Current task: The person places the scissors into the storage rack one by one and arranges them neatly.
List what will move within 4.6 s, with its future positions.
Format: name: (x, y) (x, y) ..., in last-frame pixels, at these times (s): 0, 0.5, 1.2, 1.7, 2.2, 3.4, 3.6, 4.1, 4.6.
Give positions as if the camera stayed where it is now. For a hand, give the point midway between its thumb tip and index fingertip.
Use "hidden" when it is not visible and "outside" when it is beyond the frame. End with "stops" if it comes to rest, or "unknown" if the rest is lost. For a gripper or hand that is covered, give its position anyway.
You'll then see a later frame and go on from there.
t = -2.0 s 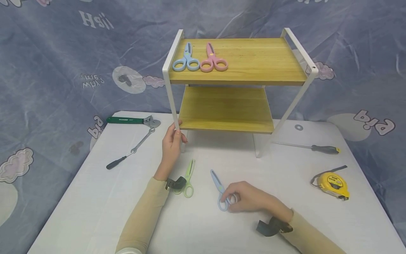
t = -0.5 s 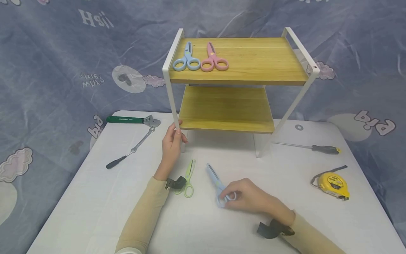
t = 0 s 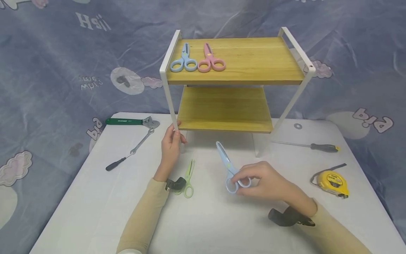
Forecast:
light blue scissors: (230, 168) (247, 123) (248, 68) (246, 52) (247, 55) (239, 57) stops
right hand: (240, 188) (255, 147) (252, 86) (245, 73) (246, 64) stops

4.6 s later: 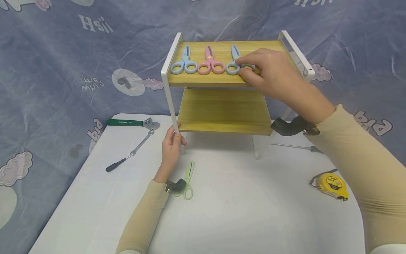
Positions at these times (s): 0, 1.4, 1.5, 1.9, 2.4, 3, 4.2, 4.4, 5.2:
light green scissors: (188, 182) (188, 182) (188, 182) (188, 182) (188, 182) (188, 182) (190, 182) (191, 183) (201, 178)
right hand: (243, 65) (227, 147) (224, 152) (215, 168) (204, 186) (195, 198) (193, 201) (196, 199) (214, 191)

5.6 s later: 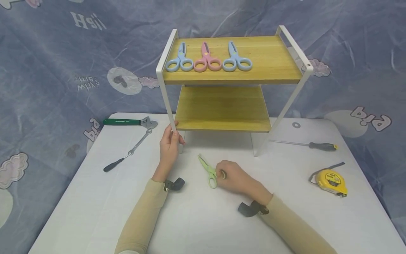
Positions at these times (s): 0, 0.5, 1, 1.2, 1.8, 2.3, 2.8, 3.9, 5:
light green scissors: (211, 171) (210, 179) (211, 183) (211, 183) (213, 185) (213, 186) (213, 187) (214, 183) (253, 136)
right hand: (224, 180) (220, 180) (219, 189) (220, 189) (222, 194) (221, 195) (219, 195) (220, 192) (259, 157)

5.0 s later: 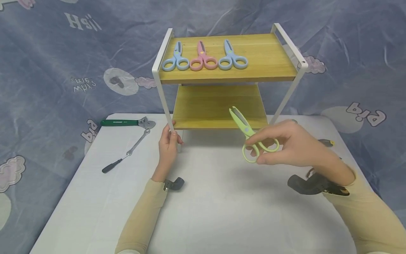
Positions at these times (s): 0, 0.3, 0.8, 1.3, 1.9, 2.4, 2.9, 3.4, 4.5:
light green scissors: (250, 133) (257, 120) (272, 105) (283, 79) (268, 66) (264, 51) (265, 56) (262, 58) (260, 54)
right hand: (256, 155) (262, 140) (280, 119) (282, 95) (263, 76) (257, 64) (260, 66) (261, 66) (261, 59)

